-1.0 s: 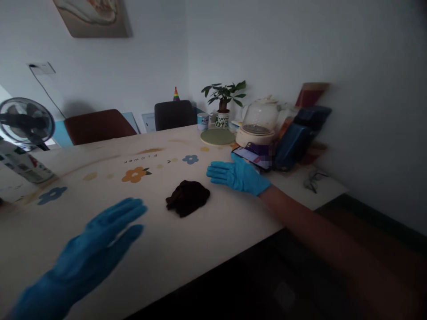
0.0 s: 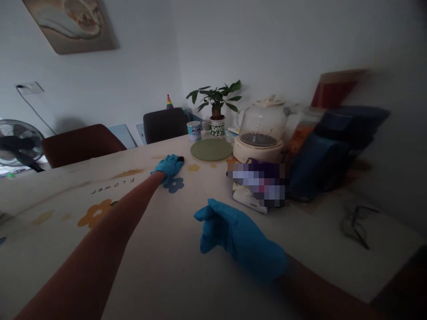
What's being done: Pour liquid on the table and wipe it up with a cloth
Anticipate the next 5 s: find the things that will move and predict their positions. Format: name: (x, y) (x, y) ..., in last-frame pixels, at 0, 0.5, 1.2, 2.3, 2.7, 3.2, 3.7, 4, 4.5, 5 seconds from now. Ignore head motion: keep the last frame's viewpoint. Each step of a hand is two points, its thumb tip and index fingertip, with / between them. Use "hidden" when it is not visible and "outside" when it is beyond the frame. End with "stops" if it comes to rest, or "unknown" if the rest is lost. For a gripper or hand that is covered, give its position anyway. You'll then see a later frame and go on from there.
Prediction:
dark brown cloth: (179, 160) (185, 157) (218, 228) (241, 253) (252, 265) (164, 315) (97, 214) (85, 193) (141, 169) (155, 225)
left hand: (181, 162)/(178, 160) (188, 158)/(187, 155) (221, 242)/(226, 221) unknown
right hand: (211, 199)/(198, 216) (225, 190)/(208, 205) (246, 173)/(235, 178) (267, 161)/(240, 165) (272, 158)/(241, 163) (222, 200)/(206, 195) (191, 249)/(190, 213) stops

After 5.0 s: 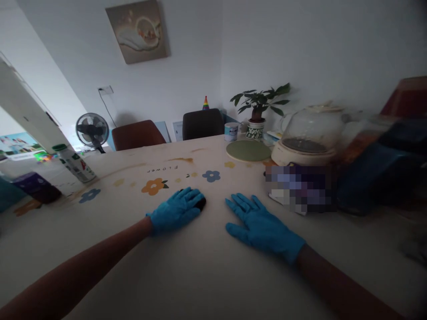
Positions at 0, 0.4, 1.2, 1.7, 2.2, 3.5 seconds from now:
dark brown cloth: (199, 204) (209, 257) (182, 155) (181, 154) (200, 184) (188, 148)
left hand: (200, 211)/(203, 197) (206, 274)/(221, 245) (186, 155)/(183, 153) (184, 155)/(181, 152) (200, 189)/(200, 179) (191, 147)/(183, 150)

